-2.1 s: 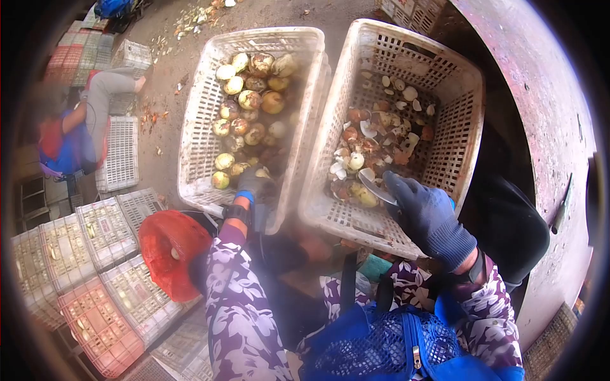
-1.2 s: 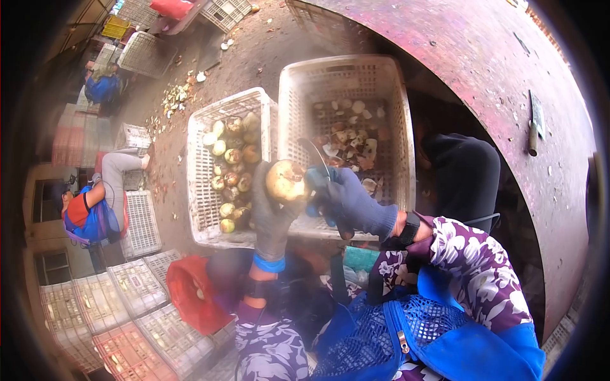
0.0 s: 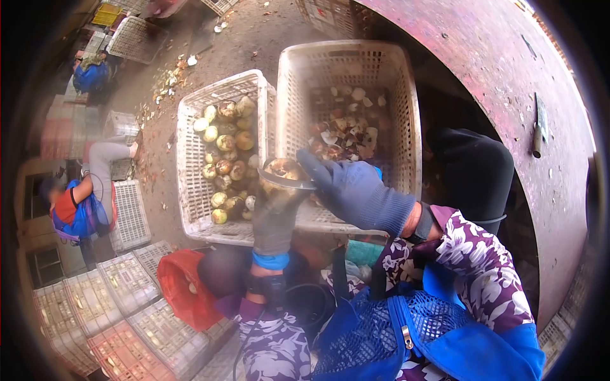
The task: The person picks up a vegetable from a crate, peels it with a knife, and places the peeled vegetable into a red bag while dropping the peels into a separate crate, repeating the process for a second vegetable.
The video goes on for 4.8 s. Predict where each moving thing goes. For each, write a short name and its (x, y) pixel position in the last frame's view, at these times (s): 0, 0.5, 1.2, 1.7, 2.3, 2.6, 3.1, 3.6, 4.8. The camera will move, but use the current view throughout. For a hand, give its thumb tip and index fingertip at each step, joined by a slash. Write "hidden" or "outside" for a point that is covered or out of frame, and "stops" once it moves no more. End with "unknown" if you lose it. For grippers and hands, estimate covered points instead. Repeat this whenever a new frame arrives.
curved knife: (297, 184) (304, 195) (325, 199) (327, 199) (326, 171) (328, 166) (344, 140) (389, 99) (309, 182)
onion: (283, 177) (291, 184) (296, 208) (302, 212) (298, 205) (314, 210) (300, 197) (298, 202) (289, 187)
left hand: (288, 195)/(287, 166) (299, 203)/(288, 176) (291, 215)/(291, 209) (313, 224)/(308, 211) (311, 215)/(306, 202) (306, 220)/(319, 199) (288, 205)/(298, 179) (271, 217)/(284, 187) (276, 199)/(283, 170)
right hand: (323, 190)/(305, 154) (331, 194)/(310, 156) (341, 191)/(319, 155) (340, 195)/(314, 163) (329, 205)/(316, 189) (321, 191)/(317, 186) (328, 172)/(329, 183) (360, 132)/(353, 132) (336, 189)/(323, 153)

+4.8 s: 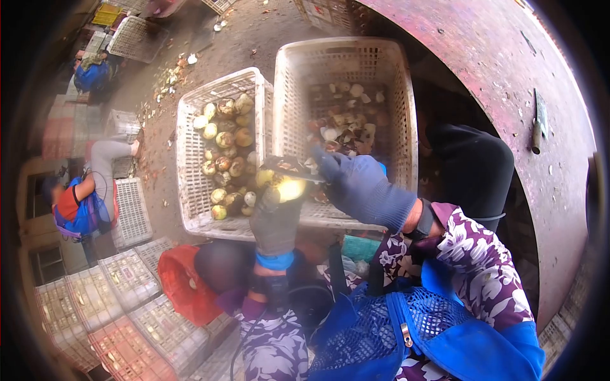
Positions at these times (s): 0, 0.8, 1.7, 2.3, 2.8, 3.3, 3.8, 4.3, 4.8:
curved knife: (303, 176) (313, 195) (313, 178) (316, 156) (313, 167) (314, 197) (295, 179) (309, 169) (315, 166)
onion: (283, 181) (292, 199) (295, 209) (284, 175) (276, 174) (248, 169) (260, 164) (269, 161) (263, 163)
left hand: (270, 193)/(278, 165) (292, 207)/(289, 182) (312, 223)/(296, 195) (280, 191)/(279, 171) (285, 188)/(262, 159) (252, 178)/(241, 159) (236, 178)/(252, 156) (264, 178)/(259, 154) (260, 178)/(256, 160)
right hand: (330, 184)/(316, 148) (336, 182)/(317, 149) (339, 169)/(327, 154) (303, 176)/(307, 190) (318, 188)/(319, 176) (317, 213)/(318, 204) (309, 196)/(307, 155) (307, 191)/(305, 175) (312, 193)/(311, 180)

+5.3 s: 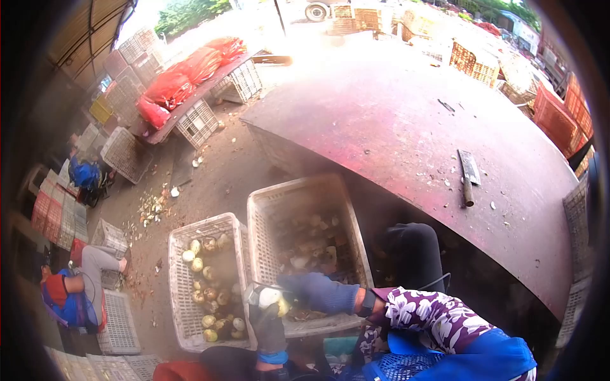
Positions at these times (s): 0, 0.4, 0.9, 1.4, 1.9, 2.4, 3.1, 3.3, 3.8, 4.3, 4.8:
curved knife: (273, 287) (282, 272) (277, 278) (285, 270) (269, 273) (275, 290) (292, 264) (291, 265) (302, 247) (311, 240) (333, 225)
left hand: (273, 308)/(259, 290) (271, 313)/(264, 292) (270, 297)/(265, 282) (265, 290)/(264, 278) (254, 297)/(260, 284) (271, 304)/(270, 288) (270, 303)/(267, 287) (267, 299)/(267, 288) (252, 304)/(257, 287) (260, 306)/(256, 284) (275, 323)/(256, 281)
right hand: (291, 297)/(281, 282) (286, 293)/(286, 286) (286, 289)/(284, 284) (285, 293)/(277, 287) (284, 291)/(274, 267) (293, 305)/(275, 286) (285, 287)/(279, 282) (284, 288)/(277, 281) (290, 273)/(285, 268) (298, 263)/(293, 265) (312, 240)/(305, 241)

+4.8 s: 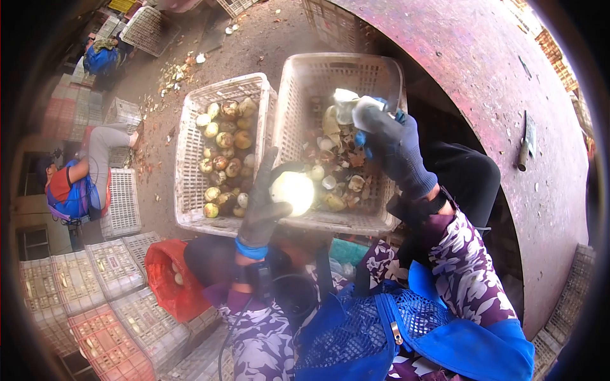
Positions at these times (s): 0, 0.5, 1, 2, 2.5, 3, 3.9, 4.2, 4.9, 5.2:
curved knife: (401, 102) (316, 154) (312, 158) (322, 157) (331, 153) (321, 156) (310, 164) (305, 172) (319, 166) (314, 167)
onion: (292, 193) (293, 185) (309, 189) (308, 183) (308, 180) (284, 172) (155, 271) hidden hidden hidden
left hand: (289, 208)/(278, 147) (306, 198)/(268, 147) (319, 203)/(288, 148) unknown
right hand: (370, 110)/(358, 111) (310, 180)/(309, 177) (313, 182)/(315, 193) (324, 192)/(318, 205) (327, 189)/(326, 202) (321, 192)/(310, 183) (317, 184)/(312, 177) (308, 189)/(303, 179) (323, 180)/(318, 155) (323, 179)/(317, 153)

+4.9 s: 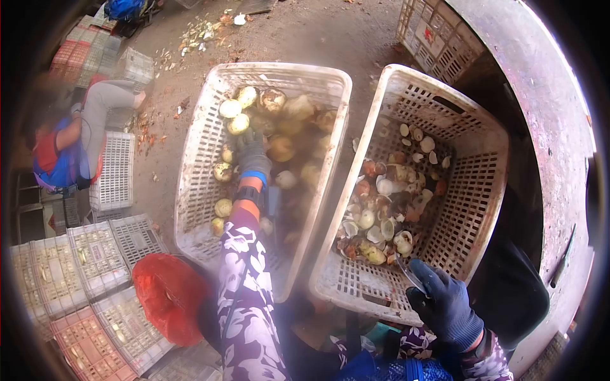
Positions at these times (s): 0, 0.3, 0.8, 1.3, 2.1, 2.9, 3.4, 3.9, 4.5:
curved knife: (413, 277) (409, 280) (444, 286) (479, 281) (463, 269) (452, 303) (400, 324) (392, 315) (400, 314)
onion: (256, 144) (256, 143) (379, 270) (413, 316) (399, 303) (407, 314) (386, 313) (394, 329) (398, 322)
left hand: (263, 154)/(259, 132) (267, 153)/(255, 130) (384, 292)/(388, 239) (422, 331)/(422, 281) (405, 321)/(406, 282) (415, 336)/(404, 281) (388, 337)/(378, 287) (404, 347)/(383, 303) (412, 334)/(393, 295)
right hand: (412, 297)/(418, 264) (414, 300)/(421, 264) (427, 316)/(441, 275) (453, 312)/(446, 306) (447, 303)/(434, 290) (436, 332)/(424, 327) (419, 331)/(425, 319) (407, 324)/(409, 309) (414, 327)/(416, 317)

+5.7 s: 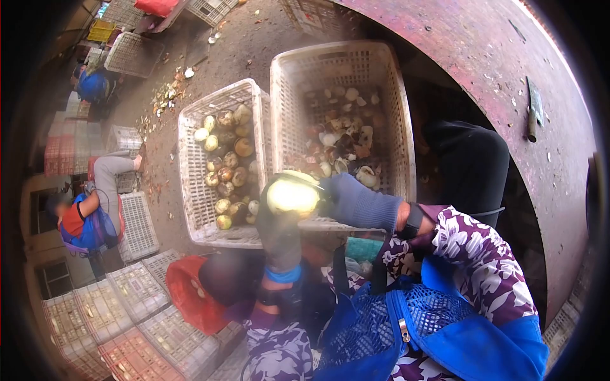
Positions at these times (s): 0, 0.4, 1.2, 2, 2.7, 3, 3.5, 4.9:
curved knife: (307, 183) (321, 166) (325, 150) (318, 151) (300, 181) (298, 193) (303, 197) (325, 166)
onion: (293, 195) (289, 188) (296, 189) (308, 188) (282, 189) (293, 185) (301, 189) (289, 205)
left hand: (289, 211)/(279, 182) (287, 202)/(279, 176) (300, 197)/(286, 173) (331, 210)/(271, 152) (283, 205)/(275, 176) (297, 199)/(291, 168) (294, 201)/(294, 174) (288, 213)/(282, 191)
right hand: (319, 204)/(317, 198) (322, 195)/(318, 191) (318, 176)/(318, 173) (327, 172)/(327, 195) (329, 186)/(312, 150) (330, 192)/(311, 154) (330, 186)/(312, 150) (339, 174)/(325, 146)

